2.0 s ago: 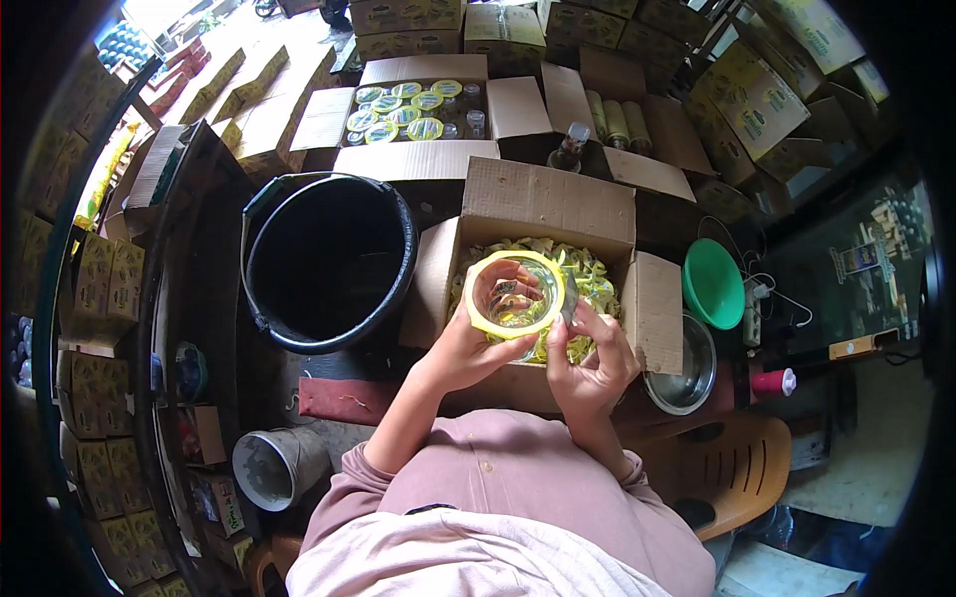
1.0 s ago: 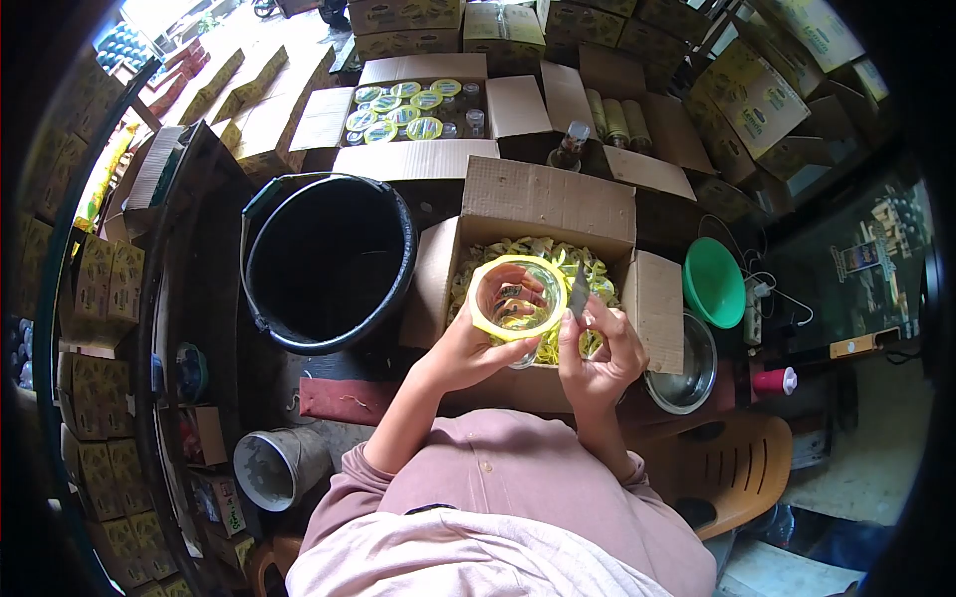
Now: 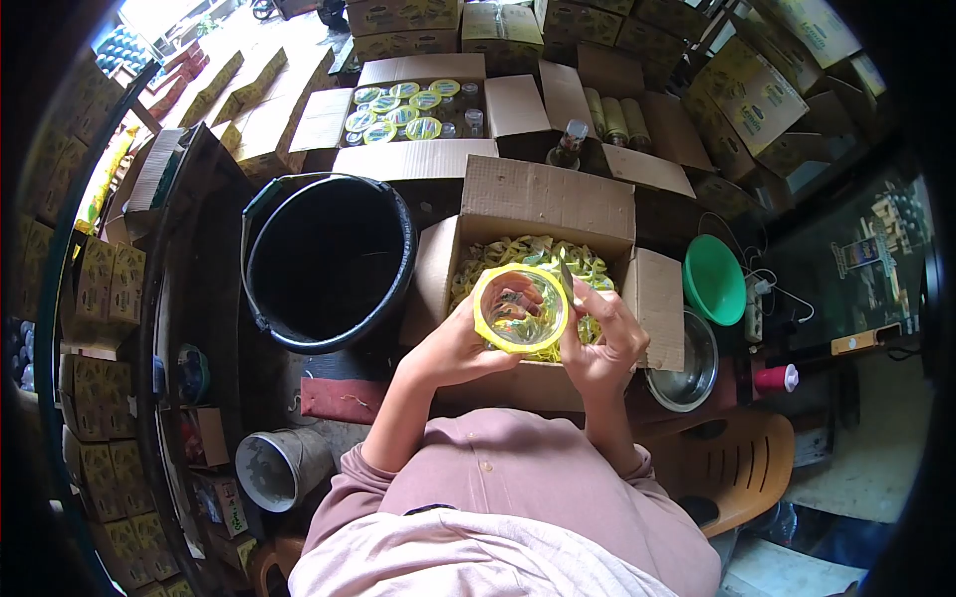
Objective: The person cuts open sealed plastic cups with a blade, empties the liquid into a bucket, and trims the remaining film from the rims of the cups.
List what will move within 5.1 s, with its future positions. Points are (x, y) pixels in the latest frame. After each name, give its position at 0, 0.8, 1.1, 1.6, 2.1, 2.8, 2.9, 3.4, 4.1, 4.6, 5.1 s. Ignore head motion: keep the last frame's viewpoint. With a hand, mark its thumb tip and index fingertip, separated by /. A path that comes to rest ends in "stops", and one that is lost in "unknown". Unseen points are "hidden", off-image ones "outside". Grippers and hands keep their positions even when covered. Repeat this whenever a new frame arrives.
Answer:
small metal blade: (566, 281) (569, 291) (571, 294) (574, 293) (576, 295) (579, 296) (580, 289) (578, 301) (566, 305) (567, 303) (574, 293)
left hand: (525, 355)/(527, 282) (535, 334)/(514, 263) (544, 336)/(516, 263) (542, 338)/(519, 272) (540, 339)/(523, 269) (541, 353)/(533, 285) (542, 360)/(538, 290) (538, 347)/(526, 274) (532, 342)/(514, 271) (525, 342)/(512, 272) (529, 344)/(520, 277)
right hand: (569, 308)/(573, 277) (565, 315)/(577, 291) (565, 317)/(577, 293) (568, 314)/(579, 289) (568, 320)/(581, 294) (574, 322)/(584, 293) (575, 319)/(585, 289) (573, 323)/(585, 300) (560, 328)/(572, 305) (564, 322)/(569, 299) (568, 316)/(580, 293)

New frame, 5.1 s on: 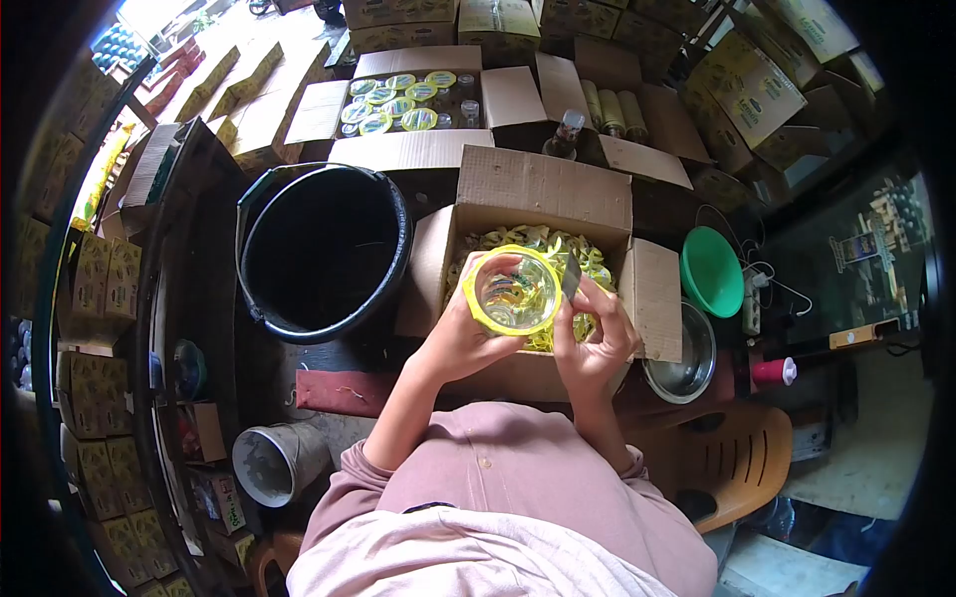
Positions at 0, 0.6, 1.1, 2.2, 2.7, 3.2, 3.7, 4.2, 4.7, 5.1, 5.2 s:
left hand: (525, 331)/(515, 263) (515, 326)/(510, 254) (520, 332)/(518, 261) (532, 331)/(516, 258) (536, 323)/(516, 250) (539, 332)/(522, 251) (534, 328)/(521, 258) (540, 314)/(517, 249) (540, 314)/(512, 248) (539, 318)/(503, 248) (539, 319)/(500, 249)

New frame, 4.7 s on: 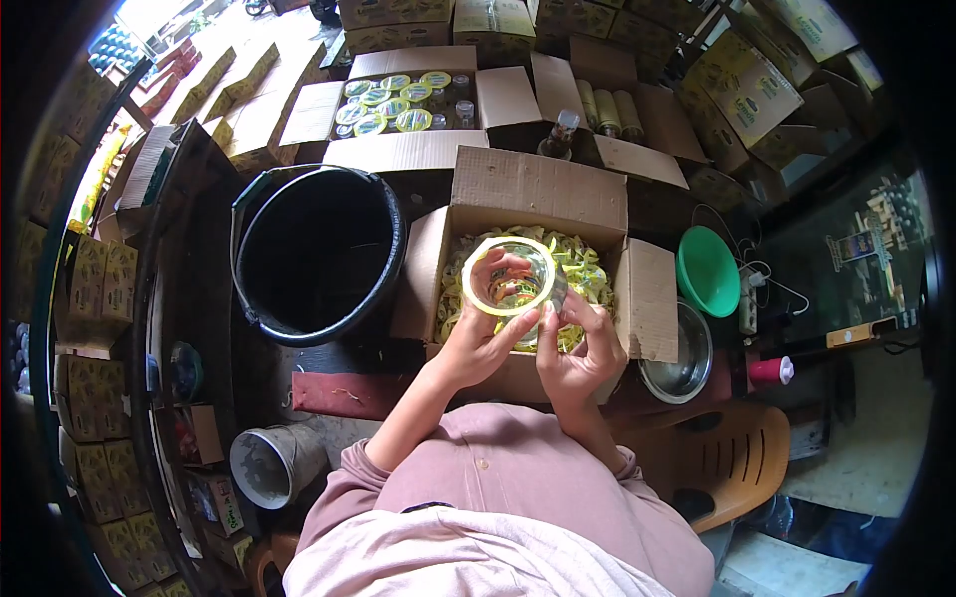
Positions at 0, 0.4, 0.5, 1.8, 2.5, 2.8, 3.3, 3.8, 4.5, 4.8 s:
clear plastic cup with yellow rim: (509, 282) (512, 280) (513, 281) (516, 283) (510, 287) (510, 287) (522, 298) (520, 293) (516, 293) (522, 305)
small metal blade: (557, 291) (563, 287) (567, 281) (568, 276) (572, 273) (558, 287) (567, 270) (570, 287) (564, 280) (569, 275)
left hand: (533, 316)/(505, 250) (532, 319)/(495, 249) (533, 320)/(493, 251) (526, 320)/(497, 258) (517, 318)/(505, 257) (515, 318)/(506, 258) (523, 339)/(512, 271) (523, 334)/(512, 268) (518, 334)/(508, 267) (522, 345)/(521, 278)
right hand: (554, 311)/(566, 287) (553, 310)/(570, 287) (557, 307)/(573, 281) (562, 301)/(571, 276) (566, 300)/(577, 274) (555, 310)/(562, 283) (565, 296)/(573, 268) (564, 310)/(573, 287) (563, 306)/(569, 280) (564, 303)/(577, 276)

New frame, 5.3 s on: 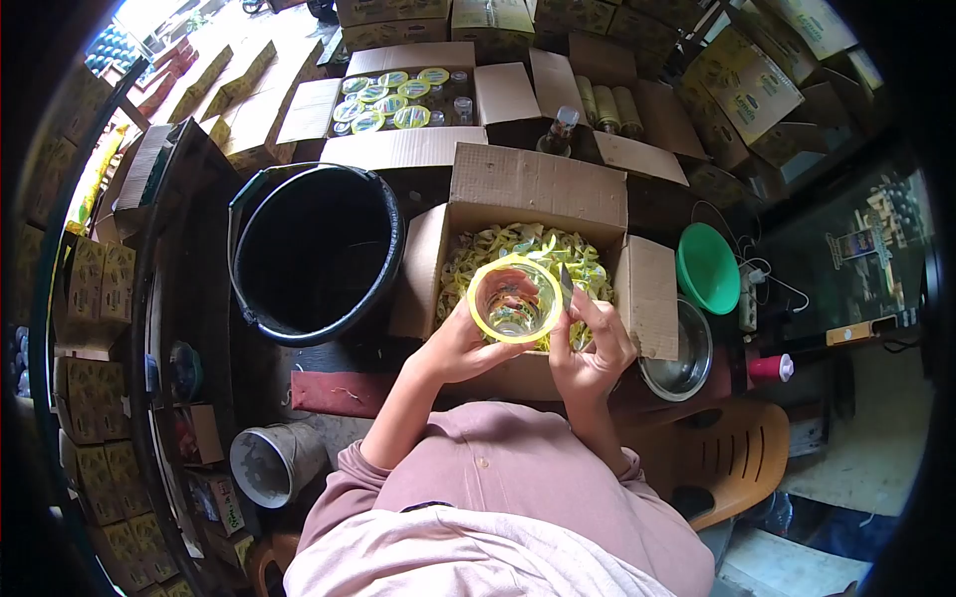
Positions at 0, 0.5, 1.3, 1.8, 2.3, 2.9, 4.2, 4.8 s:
left hand: (532, 345)/(522, 272) (528, 340)/(520, 268) (522, 320)/(512, 255) (530, 322)/(513, 253) (529, 334)/(513, 263) (524, 329)/(518, 258) (525, 348)/(524, 274) (536, 351)/(526, 271)

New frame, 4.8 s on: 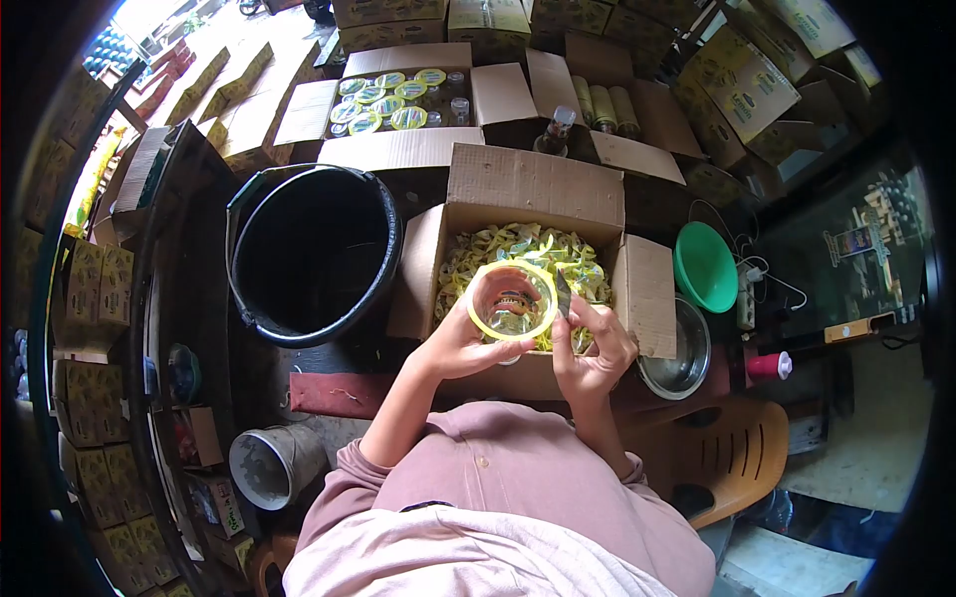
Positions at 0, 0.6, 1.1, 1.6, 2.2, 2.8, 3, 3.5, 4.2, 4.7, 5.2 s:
left hand: (534, 349)/(523, 270) (529, 354)/(529, 278) (530, 328)/(509, 256) (529, 332)/(512, 264) (526, 342)/(520, 274) (534, 336)/(517, 266) (533, 336)/(516, 266) (530, 359)/(531, 289) (528, 344)/(510, 268) (524, 342)/(518, 268) (532, 349)/(524, 269)

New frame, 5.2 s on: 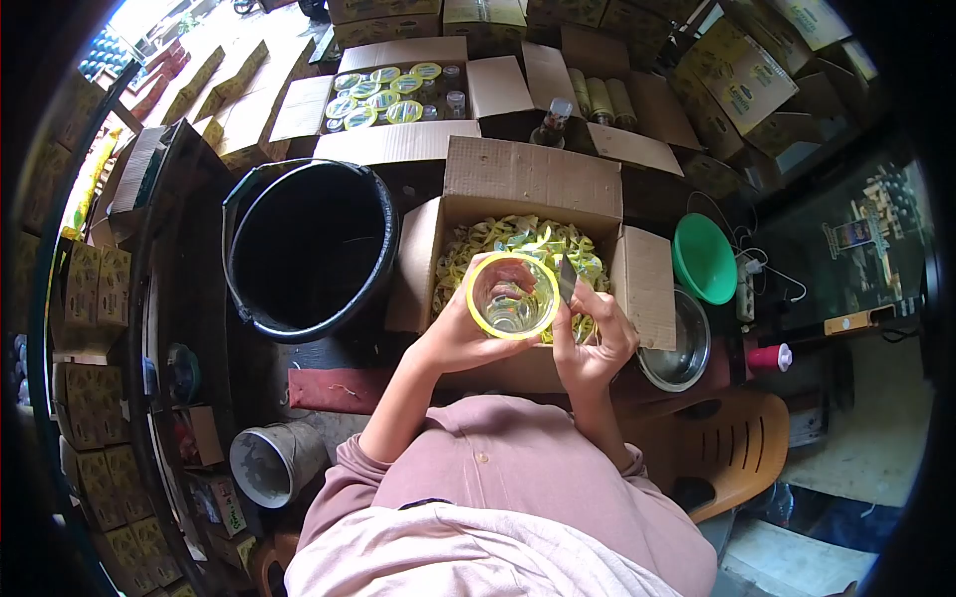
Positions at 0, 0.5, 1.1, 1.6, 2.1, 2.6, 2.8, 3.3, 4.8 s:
clear plastic cup with yellow rim: (512, 297) (515, 305) (506, 301) (487, 299) (502, 307) (537, 325) (550, 332) (572, 343) (410, 320)
small metal blade: (566, 279) (564, 280) (577, 279) (572, 296) (607, 292) (608, 332) (673, 318) (671, 333) hidden
left hand: (530, 340)/(521, 260) (531, 345)/(527, 271) (526, 344)/(520, 264) (504, 333)/(500, 257) (522, 333)/(511, 264) (556, 346)/(541, 282) (568, 354)/(557, 293) (587, 361)/(578, 301) (435, 331)/(399, 269)
right hand: (561, 304)/(571, 280) (565, 306)/(570, 282) (569, 302)/(583, 285) (578, 314)/(593, 268) (604, 303)/(639, 265) (609, 337)/(640, 277) (670, 323)/(711, 295) (659, 339)/(676, 323) (636, 331)/(653, 320)

